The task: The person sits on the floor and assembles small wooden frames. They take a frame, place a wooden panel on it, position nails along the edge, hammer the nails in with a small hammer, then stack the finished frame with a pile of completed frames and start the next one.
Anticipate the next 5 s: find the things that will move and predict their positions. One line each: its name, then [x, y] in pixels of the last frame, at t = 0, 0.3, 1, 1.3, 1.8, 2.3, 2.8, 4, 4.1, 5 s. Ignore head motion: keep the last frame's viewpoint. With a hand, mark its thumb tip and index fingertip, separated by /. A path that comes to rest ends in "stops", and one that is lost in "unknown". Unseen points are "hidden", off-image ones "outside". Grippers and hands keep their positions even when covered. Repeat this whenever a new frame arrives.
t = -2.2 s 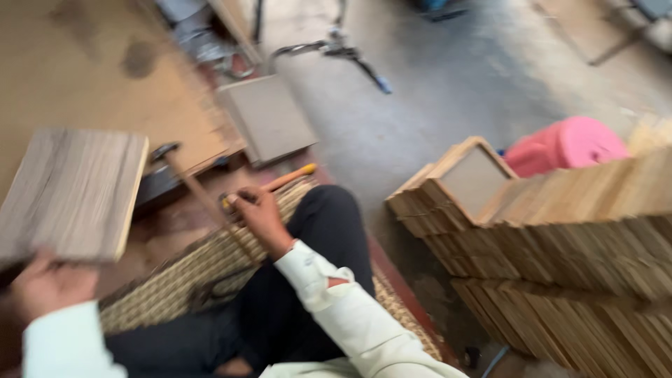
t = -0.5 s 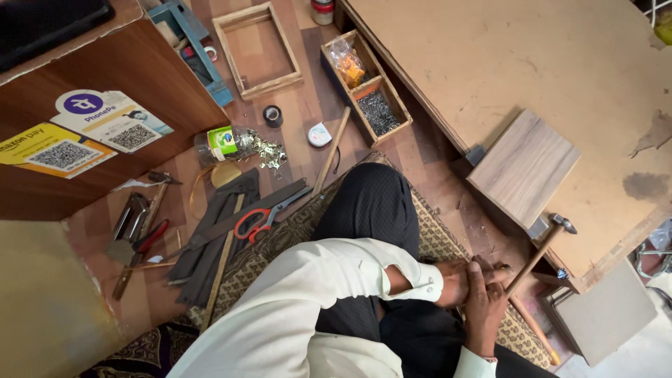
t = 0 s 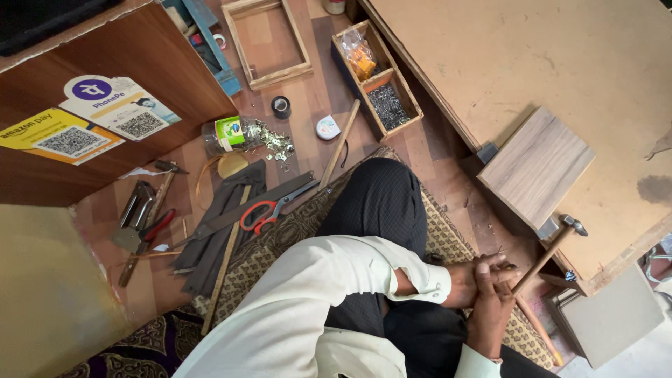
small metal hanger hook: hidden hidden hidden hidden hidden hidden hidden [326, 139] [369, 143] [461, 240]
left hand: [491, 304]/[512, 281] [493, 308]/[506, 284] [538, 277]/[521, 262] [511, 300]/[512, 272] [519, 307]/[509, 254] [496, 297]/[526, 267] [345, 131]/[347, 126] [326, 145]/[327, 141] [357, 149]/[361, 149] [459, 240]/[459, 242]
right hand: [483, 264]/[489, 261] [480, 262]/[493, 267] [486, 266]/[525, 259] [464, 260]/[490, 251] [453, 261]/[484, 239] [440, 268]/[475, 243] [466, 256]/[470, 273] [452, 256]/[457, 251] [450, 255]/[454, 249] [466, 245]/[464, 245]

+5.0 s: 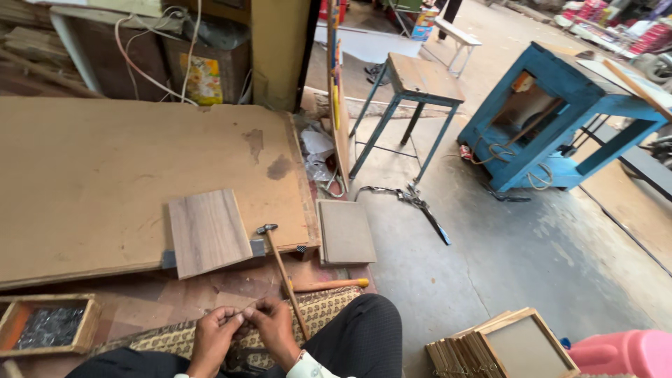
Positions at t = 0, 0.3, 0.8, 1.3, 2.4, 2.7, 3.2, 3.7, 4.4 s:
small metal hanger hook: [243, 312] [242, 315] [248, 310] [255, 304] [239, 269] [239, 270] stops
left hand: [242, 314]/[245, 314] [242, 315]/[241, 309] [236, 312]/[238, 305] [218, 274]/[215, 268] [238, 272]/[237, 268] [239, 273]/[238, 269] [240, 278]/[241, 273] stops
right hand: [249, 310]/[249, 311] [244, 314]/[244, 315] [246, 315]/[248, 306] [263, 303]/[260, 295] [256, 266]/[252, 269] [257, 266]/[253, 268] [254, 274]/[250, 276] stops

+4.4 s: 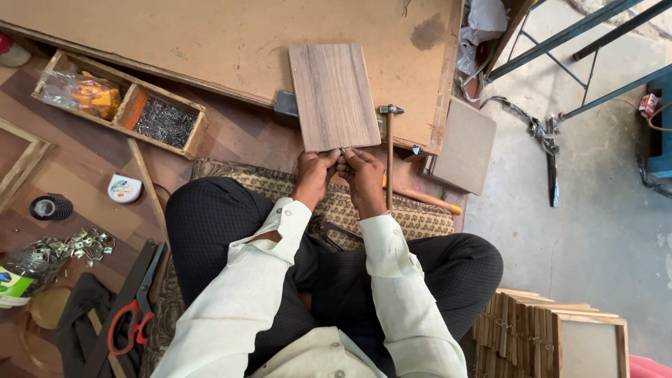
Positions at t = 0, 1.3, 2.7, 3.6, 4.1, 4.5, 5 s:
wooden frame with wood-grain backing panel: [334, 97] [337, 66] stops
small hammer with long wooden handle: [390, 165] [390, 165] [383, 162] [383, 172] [383, 174] [390, 161] [362, 158]
small metal hanger hook: [344, 150] [334, 116] stops
left hand: [336, 151]/[337, 145] [257, 71]/[254, 63] [184, 112]/[183, 110] [333, 104]/[335, 101] [332, 107]/[331, 105] stops
right hand: [349, 151]/[344, 150] [384, 189]/[384, 183] [366, 182]/[368, 178] [373, 184]/[373, 181] [380, 182]/[370, 181] [379, 191]/[376, 187] [366, 201]/[372, 190]

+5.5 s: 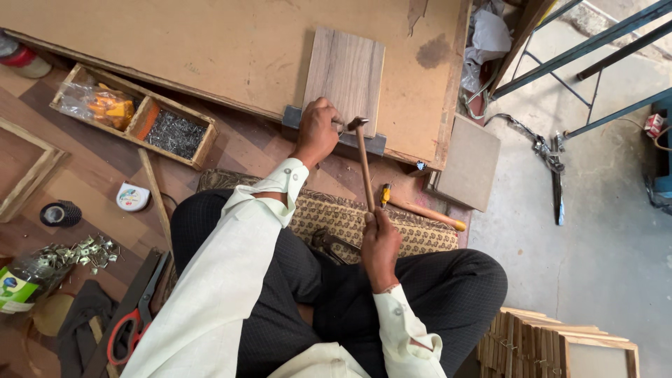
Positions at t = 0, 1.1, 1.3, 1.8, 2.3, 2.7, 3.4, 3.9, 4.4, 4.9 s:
wooden frame with wood-grain backing panel: [344, 82] [343, 82] [344, 81] [343, 82] [351, 85] [370, 154] [369, 162] outside outside outside
small hammer with long wooden handle: [368, 182] [365, 180] [371, 173] [379, 183] [390, 186] stops
left hand: [333, 123]/[339, 122] [326, 120]/[329, 118] [326, 121]/[331, 118] [329, 125]/[332, 118] [337, 133]/[341, 132] [355, 198]/[360, 192] [352, 210]/[364, 202] [272, 173]/[276, 161] unknown
right hand: [368, 213]/[372, 206] [369, 210]/[374, 204] [375, 211]/[380, 202] [378, 213]/[375, 210] [386, 202]/[387, 199] [391, 191]/[376, 186] [368, 196]/[369, 178] [537, 271]/[561, 254] [559, 355]/[568, 343] [558, 358]/[570, 356]

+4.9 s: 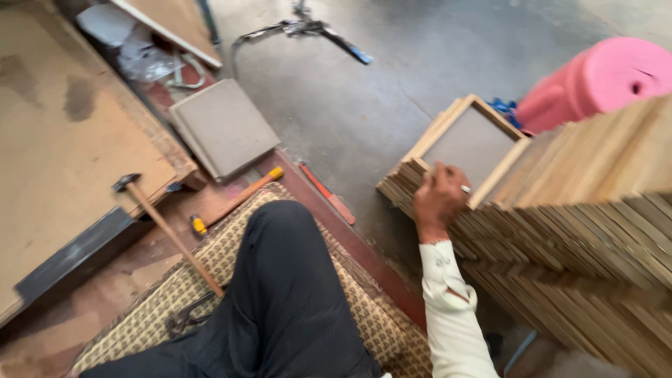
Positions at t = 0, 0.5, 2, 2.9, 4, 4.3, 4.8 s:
wooden frame with wood-grain backing panel: [470, 150] hidden hidden [429, 181] stops
empty wooden frame: outside outside outside [77, 224] [77, 228] [86, 227] [83, 232]
right hand: [429, 175]/[432, 164] [294, 158]/[291, 150] unknown

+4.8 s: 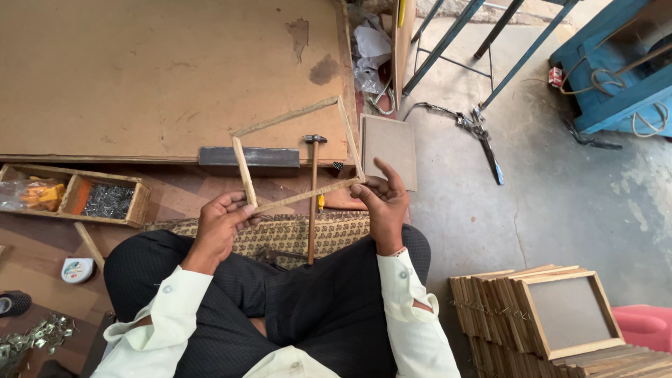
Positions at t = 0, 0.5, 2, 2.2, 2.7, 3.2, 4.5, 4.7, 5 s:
empty wooden frame: [298, 153] [290, 156] [300, 199] [303, 198] [301, 201] [253, 119] [253, 134] stops
left hand: [251, 206]/[252, 195] [249, 207]/[250, 196] [256, 196]/[259, 183] [260, 197]/[263, 184] [261, 191]/[264, 181] [253, 148]/[261, 141] [248, 166]/[249, 161] [253, 165]/[252, 161] [257, 165]/[253, 159]
right hand: [358, 187]/[373, 161] [351, 192]/[355, 188] [346, 202]/[346, 189] [350, 198]/[351, 185] [353, 192]/[355, 182] [422, 160]/[427, 161] [425, 178]/[425, 181] stops

